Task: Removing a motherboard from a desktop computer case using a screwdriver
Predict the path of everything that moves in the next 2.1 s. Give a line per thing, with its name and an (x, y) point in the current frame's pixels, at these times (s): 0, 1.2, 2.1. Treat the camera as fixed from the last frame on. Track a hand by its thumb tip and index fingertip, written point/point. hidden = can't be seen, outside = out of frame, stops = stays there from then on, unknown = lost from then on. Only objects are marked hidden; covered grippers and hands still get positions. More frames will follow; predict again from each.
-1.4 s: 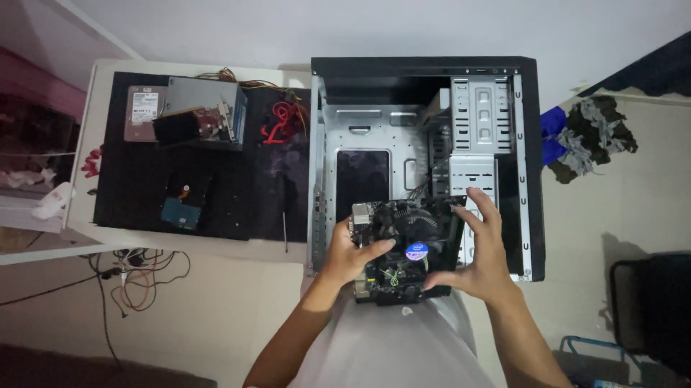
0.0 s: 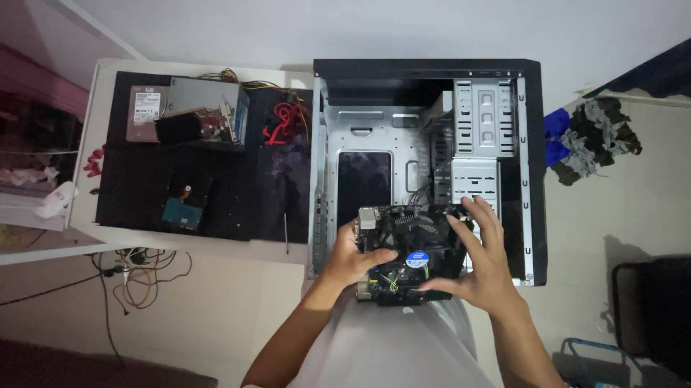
left hand: (402, 253)/(389, 229) (398, 251)/(385, 227) (380, 216)/(381, 229)
right hand: (415, 290)/(445, 216) (403, 287)/(409, 232) (414, 263)/(415, 208)

